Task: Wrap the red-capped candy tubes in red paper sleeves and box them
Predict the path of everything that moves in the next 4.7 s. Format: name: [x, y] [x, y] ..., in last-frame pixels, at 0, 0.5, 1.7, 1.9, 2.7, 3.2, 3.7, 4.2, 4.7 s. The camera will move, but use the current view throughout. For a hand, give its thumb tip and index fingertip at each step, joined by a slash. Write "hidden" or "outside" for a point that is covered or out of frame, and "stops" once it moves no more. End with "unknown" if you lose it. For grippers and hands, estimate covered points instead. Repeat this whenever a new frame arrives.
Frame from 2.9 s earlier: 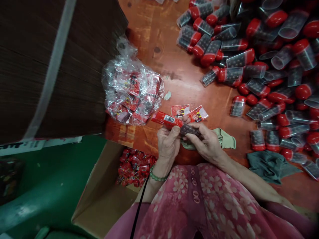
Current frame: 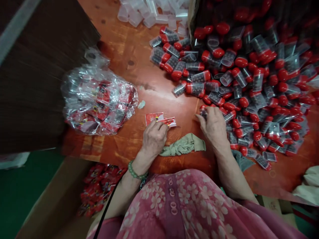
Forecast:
red-capped candy tube: [204, 112] [196, 116] [190, 133] [187, 137] [187, 146] [185, 145] [181, 142] [175, 133] [172, 132]
red printed sleeve: [168, 122] [169, 123] [172, 137] [172, 140] [177, 146] [175, 147] [169, 145] [157, 130] [153, 125]
left hand: [169, 127]/[168, 130] [169, 127]/[169, 129] [175, 143]/[171, 141] [175, 144]/[173, 142] [177, 147]/[175, 148] [178, 152]/[177, 150] [179, 149]/[176, 153] [170, 138]/[172, 135] [167, 132]/[166, 131]
right hand: [196, 115]/[200, 111] [193, 119]/[192, 113] [190, 139]/[182, 132] [187, 141]/[178, 135] [191, 147]/[179, 144] [185, 148]/[178, 149] [181, 147]/[174, 145] [172, 137]/[169, 131] [171, 136]/[170, 132]

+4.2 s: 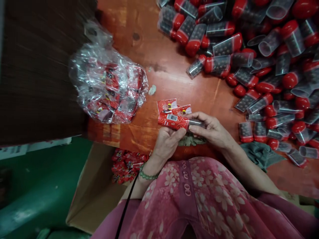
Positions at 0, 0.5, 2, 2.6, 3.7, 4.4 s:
red-capped candy tube: [191, 123] [188, 122] [177, 121] [168, 126] hidden hidden
red printed sleeve: [171, 120] [167, 114] [159, 111] [154, 121] hidden hidden
light green cloth: [192, 140] [192, 140] [192, 140] [192, 140] [191, 137] [203, 137]
left hand: [186, 130]/[187, 125] [182, 122]/[180, 120] [169, 116]/[175, 114] [161, 122]/[173, 115] [172, 173]/[171, 158] [208, 140]/[199, 133]
right hand: [188, 128]/[184, 120] [187, 127]/[185, 121] [177, 128]/[176, 121] [172, 134]/[176, 124] [209, 142]/[201, 131] [252, 138]/[238, 130]

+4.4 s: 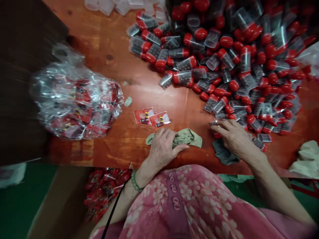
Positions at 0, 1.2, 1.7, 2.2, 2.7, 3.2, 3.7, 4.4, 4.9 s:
red-capped candy tube: [216, 129] [178, 118] [175, 123] [174, 129] [178, 136] [176, 144] [170, 144] [170, 144] [161, 132]
red printed sleeve: [160, 119] [164, 130] [166, 137] [162, 140] [162, 144] [165, 146] [161, 148] [163, 149] [140, 132]
light green cloth: [179, 138] [170, 143] stops
left hand: [184, 140]/[176, 136] [163, 127]/[169, 129] [167, 134]/[164, 141] [167, 143]/[162, 143] [164, 147]/[159, 149] [167, 148]/[165, 149] [168, 149]/[168, 147] [170, 149]/[170, 148] [142, 147]/[143, 126]
right hand: [221, 133]/[209, 128] [168, 127]/[179, 121] [166, 131]/[175, 125] [176, 137]/[171, 131] [180, 141]/[177, 139] [179, 145]/[173, 144] [174, 146]/[170, 147] [174, 144]/[172, 143] [166, 131]/[167, 129]

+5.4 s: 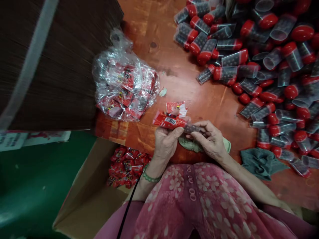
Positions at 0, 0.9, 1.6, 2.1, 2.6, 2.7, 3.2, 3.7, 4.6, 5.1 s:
red-capped candy tube: [190, 128] [186, 124] [169, 143] hidden hidden hidden hidden hidden hidden hidden
red printed sleeve: [167, 121] [168, 117] [161, 140] hidden hidden hidden hidden hidden hidden hidden
red-capped candy tube: [251, 108] [251, 108] [251, 108] [251, 108] [251, 108] [251, 108] [245, 108] [237, 102] [207, 124] [202, 129]
red printed sleeve: [176, 108] [176, 108] [176, 108] [176, 108] [183, 111] [180, 110] [180, 111] [179, 107] [191, 126] [190, 129]
left hand: [185, 128]/[183, 119] [181, 123]/[185, 118] [170, 144]/[177, 142] [116, 159]/[107, 148] [178, 115]/[184, 112] [179, 114]/[183, 114] [182, 113]/[184, 113] [180, 108]/[181, 112] [196, 127]/[195, 127] [196, 132]/[197, 129]
right hand: [192, 133]/[193, 128] [186, 129]/[185, 127] [170, 157]/[177, 143] [183, 116]/[179, 112] [187, 119]/[183, 115] [197, 119]/[192, 115] [234, 110]/[255, 99] [239, 111]/[236, 100] [213, 129]/[203, 122] [207, 131]/[196, 128]

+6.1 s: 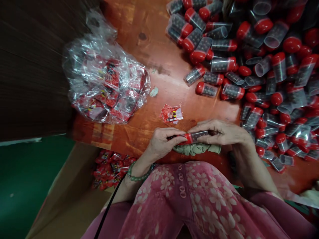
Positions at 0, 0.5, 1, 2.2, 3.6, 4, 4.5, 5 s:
red-capped candy tube: [196, 137] [196, 138] [192, 138] [189, 137] [178, 124] stops
red printed sleeve: [178, 138] [179, 140] [177, 138] [173, 132] [161, 110] [163, 112] [162, 111] [168, 116]
left hand: [187, 139]/[187, 137] [185, 138]/[186, 137] [185, 141]/[186, 140] [183, 139]/[179, 134] [170, 122]/[174, 123] [175, 122]/[177, 121] [167, 118]/[171, 117] [175, 128]/[176, 123]
right hand: [198, 140]/[186, 137] [198, 141]/[186, 139] [195, 138]/[185, 135] [186, 143]/[175, 132] [175, 129]/[172, 113] [173, 131]/[173, 118] [170, 131]/[172, 113] [175, 135]/[175, 122]

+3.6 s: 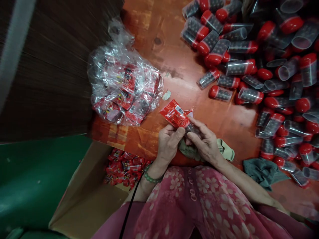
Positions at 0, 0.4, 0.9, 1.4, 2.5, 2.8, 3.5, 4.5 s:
red-capped candy tube: [191, 129] [191, 128] [189, 127] [189, 129] [111, 174] hidden hidden hidden
red printed sleeve: [174, 114] [176, 116] [176, 115] [181, 121] [106, 174] hidden hidden hidden
red-capped candy tube: [221, 94] [221, 94] [221, 94] [221, 94] [221, 94] [221, 94] [219, 90] [206, 129]
red printed sleeve: [188, 114] [188, 114] [188, 114] [188, 114] [188, 114] [183, 118] [185, 116] [187, 134]
left hand: [184, 127]/[186, 127] [189, 127]/[190, 125] [182, 123]/[184, 121] [190, 133]/[190, 128] [131, 171]/[132, 165] unknown
right hand: [188, 133]/[185, 116] [186, 135]/[186, 122] [183, 135]/[185, 117] [187, 140]/[188, 126] [182, 146]/[179, 136] [191, 124]/[186, 120] [210, 106]/[206, 99] [214, 136]/[201, 129]

